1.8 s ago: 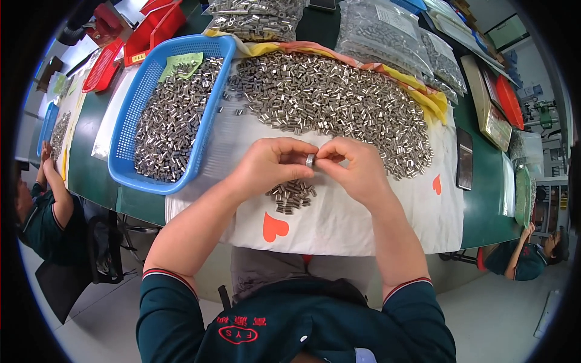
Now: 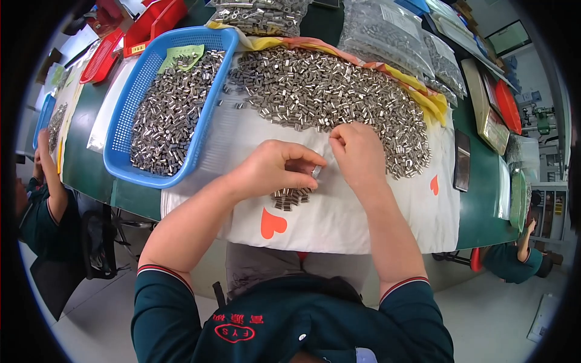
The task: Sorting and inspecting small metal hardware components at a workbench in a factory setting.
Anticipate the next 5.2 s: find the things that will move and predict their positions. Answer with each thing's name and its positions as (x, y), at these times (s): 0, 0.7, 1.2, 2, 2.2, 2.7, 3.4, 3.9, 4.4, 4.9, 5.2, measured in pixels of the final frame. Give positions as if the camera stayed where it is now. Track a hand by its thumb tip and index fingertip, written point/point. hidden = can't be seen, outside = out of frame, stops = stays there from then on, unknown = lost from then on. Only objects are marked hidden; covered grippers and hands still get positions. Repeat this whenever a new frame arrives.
silver ring gauge: (316, 172) (311, 153) (312, 160) (308, 156) (310, 155) (310, 159) (310, 163) (308, 151) (310, 158) (311, 159) (312, 154)
small metal sleeve: hidden hidden (351, 145) (323, 151) (316, 157) (303, 159) hidden hidden hidden hidden hidden
small metal sleeve: hidden hidden hidden hidden hidden hidden (334, 147) (314, 159) (315, 158) hidden hidden
left hand: (314, 187)/(322, 166) (308, 166)/(314, 143) (310, 174)/(316, 153) (310, 170)/(317, 151) (310, 167)/(316, 146) (309, 170)/(315, 149) (309, 177)/(317, 156) (308, 163)/(314, 143) (310, 170)/(315, 150) (309, 173)/(317, 153) (310, 166)/(317, 147)
right hand: (336, 139)/(338, 137) (321, 160)/(323, 154) (352, 151)/(355, 146) (331, 157)/(332, 151) (323, 162)/(324, 156) (321, 166)/(321, 157) (340, 155)/(339, 150) (318, 160)/(317, 155) (322, 164)/(322, 156) (336, 148)/(338, 144) (331, 157)/(330, 151)

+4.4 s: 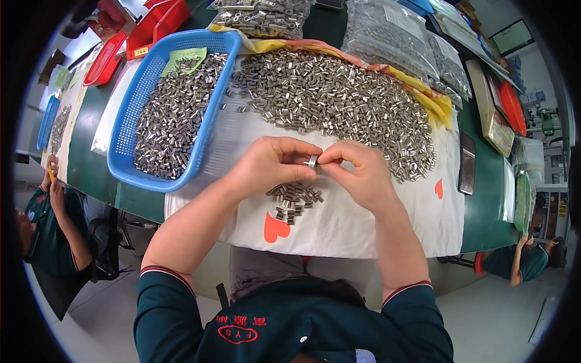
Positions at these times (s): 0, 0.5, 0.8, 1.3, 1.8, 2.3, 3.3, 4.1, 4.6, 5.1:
silver ring gauge: (312, 162) (313, 162) (314, 157) (310, 157) (309, 174) (310, 174) (310, 161) (311, 157) (310, 158) (316, 183)
small metal sleeve: hidden hidden hidden hidden (345, 139) (328, 143) (316, 163) hidden hidden hidden
small metal sleeve: hidden hidden hidden hidden hidden hidden hidden (317, 164) (305, 159) hidden
left hand: (312, 173)/(318, 153) (312, 176)/(320, 156) (313, 169)/(319, 150) (308, 169)/(312, 148) (308, 186)/(315, 165) (308, 187)/(316, 167) (309, 172)/(315, 151) (310, 169)/(315, 148) (311, 169)/(317, 150) (309, 196)/(322, 175)
right hand: (324, 167)/(324, 160) (339, 151)/(340, 147) (333, 160)/(332, 154) (321, 162)/(323, 160) (345, 146)/(346, 140) (333, 149)/(335, 145) (324, 165)/(326, 159) (324, 167)/(327, 162) (325, 165)/(327, 160) (333, 143)/(334, 137)

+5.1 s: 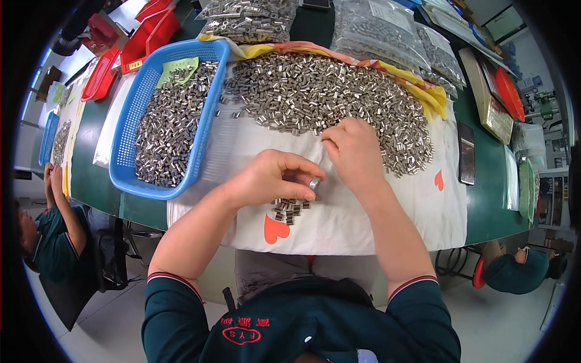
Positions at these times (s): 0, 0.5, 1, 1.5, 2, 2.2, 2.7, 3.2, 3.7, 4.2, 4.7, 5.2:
silver ring gauge: (314, 183) (305, 154) (304, 154) (305, 159) (314, 186) (312, 176) (307, 158) (308, 158) (317, 184) (310, 163) (306, 154) (306, 157)
small metal sleeve: (321, 138) (311, 160) (309, 156) (299, 160) hidden hidden hidden hidden hidden hidden hidden hidden
small metal sleeve: hidden hidden hidden hidden (342, 138) (342, 141) (317, 158) (312, 159) hidden hidden hidden hidden
small metal sleeve: hidden hidden hidden hidden hidden hidden hidden hidden (331, 137) (329, 141) (312, 157) (310, 158)
left hand: (308, 196)/(319, 175) (306, 164)/(308, 145) (305, 164)/(308, 146) (306, 170)/(308, 150) (311, 198)/(320, 177) (310, 189)/(316, 169) (306, 169)/(312, 150) (308, 171)/(310, 151) (310, 196)/(320, 175) (309, 177)/(316, 157) (306, 165)/(310, 145) (308, 168)/(312, 149)
right hand: (329, 142)/(329, 137) (317, 165)/(320, 158) (317, 161)/(318, 157) (318, 163)/(319, 159) (347, 143)/(349, 138) (347, 146)/(349, 145) (325, 163)/(326, 159) (318, 166)/(322, 162) (339, 140)/(339, 134) (335, 146)/(335, 141) (324, 160)/(322, 154) (321, 163)/(323, 158)

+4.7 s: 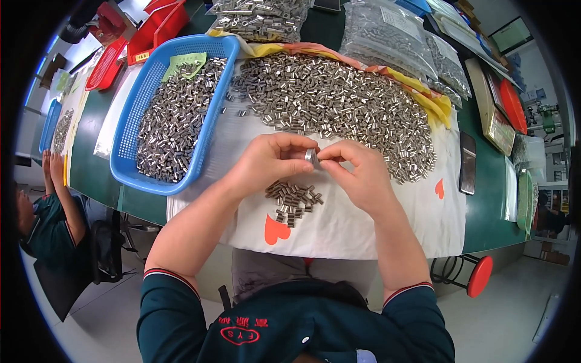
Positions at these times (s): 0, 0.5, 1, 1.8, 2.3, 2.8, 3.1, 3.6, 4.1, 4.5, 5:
silver ring gauge: (310, 156) (311, 159) (325, 194) (312, 195) (313, 199) (313, 203) (316, 199) (310, 157) (310, 155) (313, 159) (316, 173)
small metal sleeve: (317, 159) (315, 160) hidden hidden (317, 203) (320, 203) (323, 202) hidden hidden hidden hidden
small metal sleeve: hidden hidden hidden hidden hidden hidden hidden (327, 145) (321, 150) (317, 161) (306, 175)
left hand: (310, 167)/(315, 147) (312, 170)/(316, 151) (317, 207)/(327, 185) (305, 206)/(315, 185) (305, 210)/(316, 190) (307, 214)/(318, 195) (309, 212)/(321, 191) (308, 170)/(317, 149) (307, 167)/(315, 143) (311, 171)/(317, 149) (313, 184)/(321, 162)
right hand: (329, 162)/(327, 157) (325, 166)/(327, 161) (340, 124)/(344, 113) (383, 180)/(388, 144) (351, 126)/(350, 91) (334, 153)/(325, 133) (358, 90)/(359, 70) (335, 149)/(337, 148) (325, 156)/(325, 150) (325, 163)/(328, 160) (332, 171)/(329, 161)

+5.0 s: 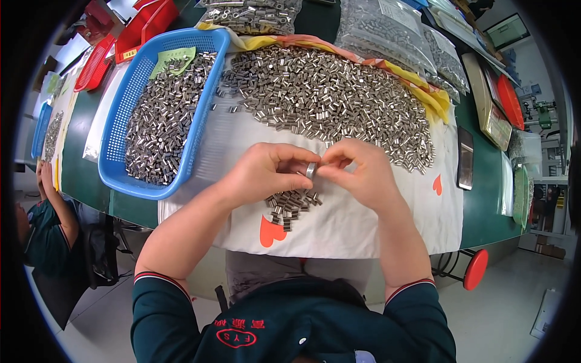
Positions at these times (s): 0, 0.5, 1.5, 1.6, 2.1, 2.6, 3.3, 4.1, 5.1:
silver ring gauge: (310, 171) (314, 174) (311, 169) (312, 170) (311, 169) (309, 156) (309, 157) (306, 160) (309, 165)
left hand: (308, 182)/(316, 159) (310, 190)/(319, 166) (310, 182)/(316, 158) (310, 184)/(316, 160) (309, 185)/(316, 162) (305, 170)/(312, 146) (307, 171)/(310, 148) (304, 173)/(310, 149) (307, 180)/(314, 158)
right hand: (327, 168)/(324, 158) (328, 153)/(331, 151) (331, 166)/(331, 158) (335, 162)/(335, 154) (333, 152)/(336, 147) (322, 164)/(322, 158) (319, 165)/(322, 164) (320, 168)/(322, 166) (338, 155)/(342, 150)

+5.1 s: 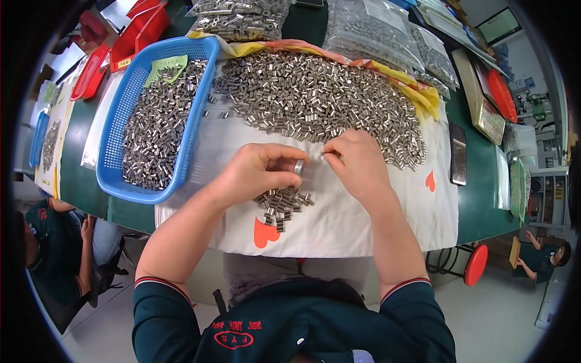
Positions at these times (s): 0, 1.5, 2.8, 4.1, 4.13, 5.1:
silver ring gauge: (299, 167) (299, 166) (301, 169) (268, 119) (267, 118) (277, 124)
small metal sleeve: hidden hidden (337, 148) (331, 149) (331, 148) (307, 134)
left hand: (297, 182)/(304, 160) (297, 180)/(304, 158) (298, 182)/(304, 160) (255, 117)/(267, 108) (255, 116)/(266, 107) (276, 133)/(283, 115)
right hand: (328, 155)/(331, 151) (336, 161)/(340, 158) (341, 153)/(339, 145) (337, 154)/(339, 151) (337, 153)/(339, 151) (314, 142)/(315, 136)

